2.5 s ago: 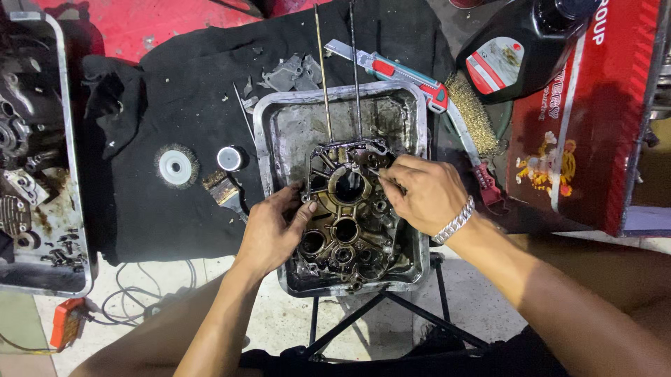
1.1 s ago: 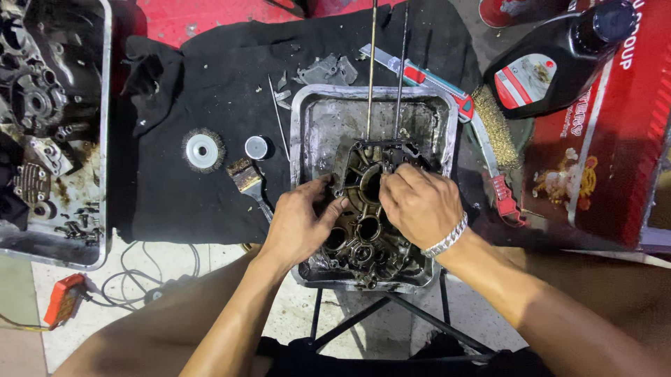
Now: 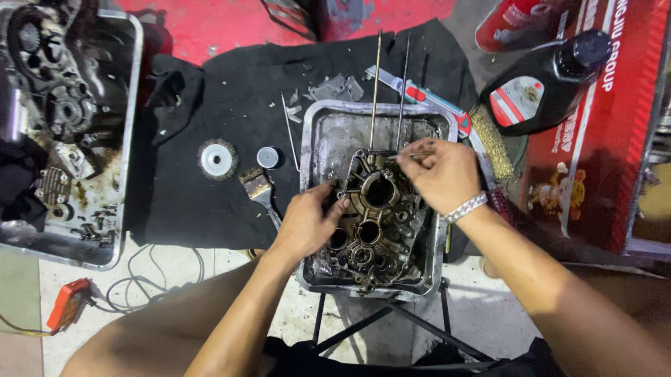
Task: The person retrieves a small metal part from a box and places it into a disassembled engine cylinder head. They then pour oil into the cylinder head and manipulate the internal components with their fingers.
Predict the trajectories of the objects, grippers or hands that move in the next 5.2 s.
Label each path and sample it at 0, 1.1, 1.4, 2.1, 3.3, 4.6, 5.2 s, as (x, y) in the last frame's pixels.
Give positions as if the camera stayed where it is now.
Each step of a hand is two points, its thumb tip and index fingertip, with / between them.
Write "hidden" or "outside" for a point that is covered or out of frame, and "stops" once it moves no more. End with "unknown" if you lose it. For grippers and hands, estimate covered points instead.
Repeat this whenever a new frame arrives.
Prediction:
thin metal pick rod: (404, 155) (323, 210) (215, 158) hidden outside hidden outside
left hand: (346, 202)/(333, 183) (238, 191)/(200, 181) (237, 198)/(199, 187) outside outside outside outside
right hand: (402, 160)/(408, 157) (324, 219)/(323, 197) (204, 162)/(204, 154) outside outside unknown

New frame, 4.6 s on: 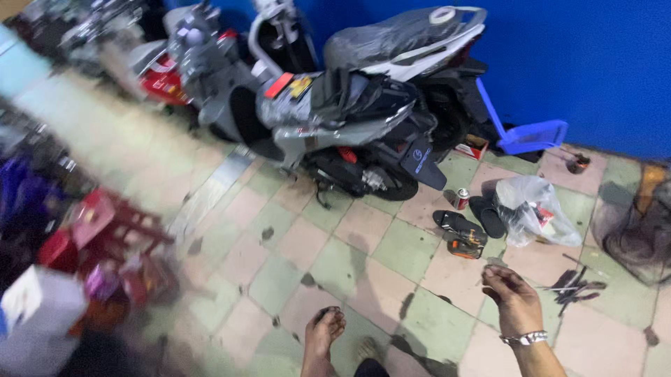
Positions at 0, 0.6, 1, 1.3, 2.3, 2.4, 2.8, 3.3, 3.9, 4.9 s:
thin metal pick rod: (503, 283) (429, 220) (340, 268) (292, 294) (284, 301) (287, 300) (300, 286) (292, 205) (372, 213) (388, 230)
left hand: (331, 312)/(337, 311) (301, 129)/(302, 131) (276, 95)/(272, 81) (275, 98)/(273, 86) (273, 129)/(273, 121) (280, 144)/(281, 145) (279, 190)/(284, 191) (273, 192)/(289, 192) (369, 182)/(372, 186) (392, 208)/(394, 211)
right hand: (491, 279)/(490, 272) (424, 219)/(431, 221) (330, 264)/(336, 269) (300, 286)/(305, 291) (290, 293)/(293, 296) (292, 291)/(296, 294) (297, 279)/(302, 284) (292, 218)/(302, 220) (360, 209)/(369, 215) (383, 239)/(390, 242)

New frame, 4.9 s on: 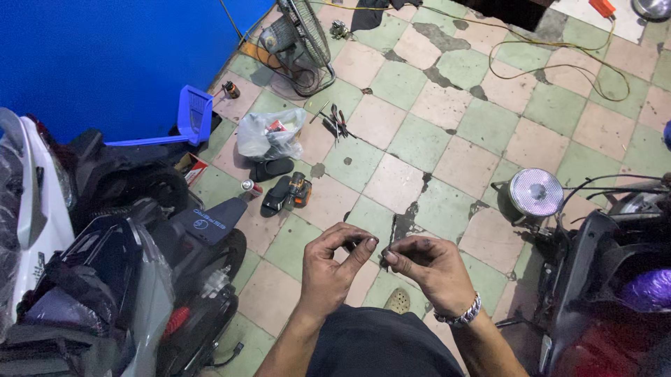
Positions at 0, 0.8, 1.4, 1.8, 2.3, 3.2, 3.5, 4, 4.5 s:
thin metal pick rod: (389, 251) (378, 230) (376, 258) (380, 260) (370, 245) (343, 251) (317, 265) (289, 310) (280, 287)
left hand: (375, 243)/(373, 241) (371, 255)/(371, 246) (369, 254)/(371, 245) (360, 262)/(372, 248) (373, 266)/(375, 261) (347, 267)/(338, 250) (313, 279)/(305, 271) (288, 340)/(282, 330) (273, 301)/(267, 295)
right hand: (392, 259)/(390, 251) (386, 249)/(384, 241) (390, 268)/(384, 258) (389, 275)/(380, 267) (390, 255)/(388, 250) (356, 259)/(353, 247) (336, 268)/(333, 262) (317, 308)/(316, 298) (298, 294)/(300, 285)

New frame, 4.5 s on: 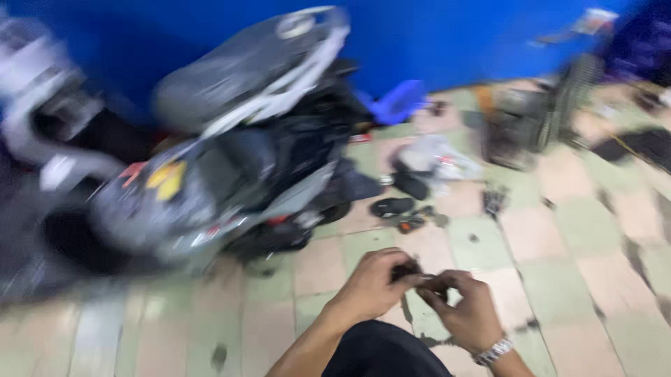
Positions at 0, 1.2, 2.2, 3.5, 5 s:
thin metal pick rod: (421, 275) outside outside outside outside
left hand: (420, 279)/(413, 271) outside outside outside outside
right hand: (423, 294)/(429, 289) outside outside outside outside

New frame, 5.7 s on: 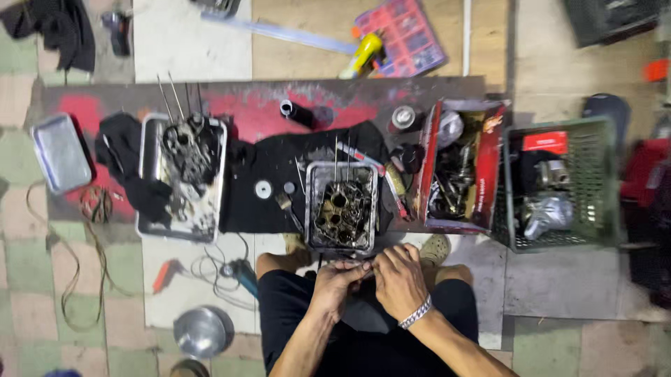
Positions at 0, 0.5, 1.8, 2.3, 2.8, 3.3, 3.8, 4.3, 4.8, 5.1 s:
left hand: (367, 265)/(366, 266) (344, 224)/(345, 222) (320, 207)/(318, 200) (318, 210)/(319, 202) (325, 210)/(324, 201) (325, 211)/(324, 203) (323, 215)/(322, 207) (323, 215)/(322, 208) (274, 185)/(270, 183) (276, 184)/(274, 179)
right hand: (378, 269)/(379, 266) (353, 228)/(355, 223) (362, 220)/(370, 204) (366, 213)/(371, 205) (366, 212)/(372, 202) (376, 212)/(386, 196) (370, 211)/(379, 199) (368, 208)/(376, 201) (365, 212)/(371, 201) (365, 213)/(371, 203)

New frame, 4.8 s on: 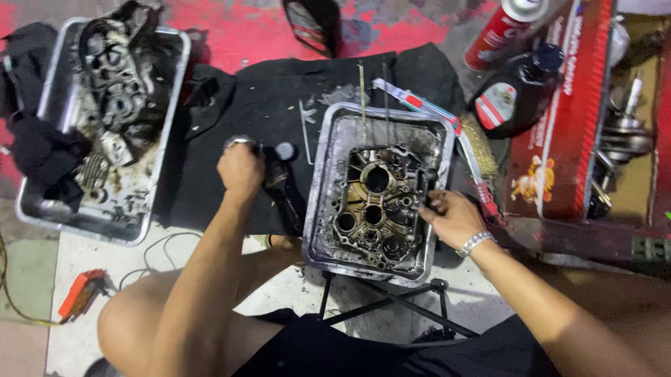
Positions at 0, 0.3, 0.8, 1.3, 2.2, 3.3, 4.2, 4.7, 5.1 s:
thin metal pick rod: hidden hidden hidden (378, 154) hidden hidden hidden (368, 180) (352, 172)
black oil bottle with red and white label: (516, 94) (516, 94) (516, 94) (516, 94) (516, 94) (516, 94) (516, 94) (513, 94) (509, 119)
left hand: (261, 153)/(254, 150) (264, 153)/(261, 145) (276, 145)/(271, 141) (368, 167)/(373, 155) (415, 166)/(415, 158) (418, 164)/(415, 158) (415, 166)/(418, 157) (367, 185)/(365, 177) (347, 178)/(341, 169)
right hand: (421, 211)/(431, 195) (423, 213)/(432, 197) (422, 216)/(431, 198) (422, 214)/(432, 196) (421, 214)/(432, 196) (420, 215)/(434, 194) (421, 216)/(432, 198) (492, 112)/(558, 74) (499, 151)/(542, 126)

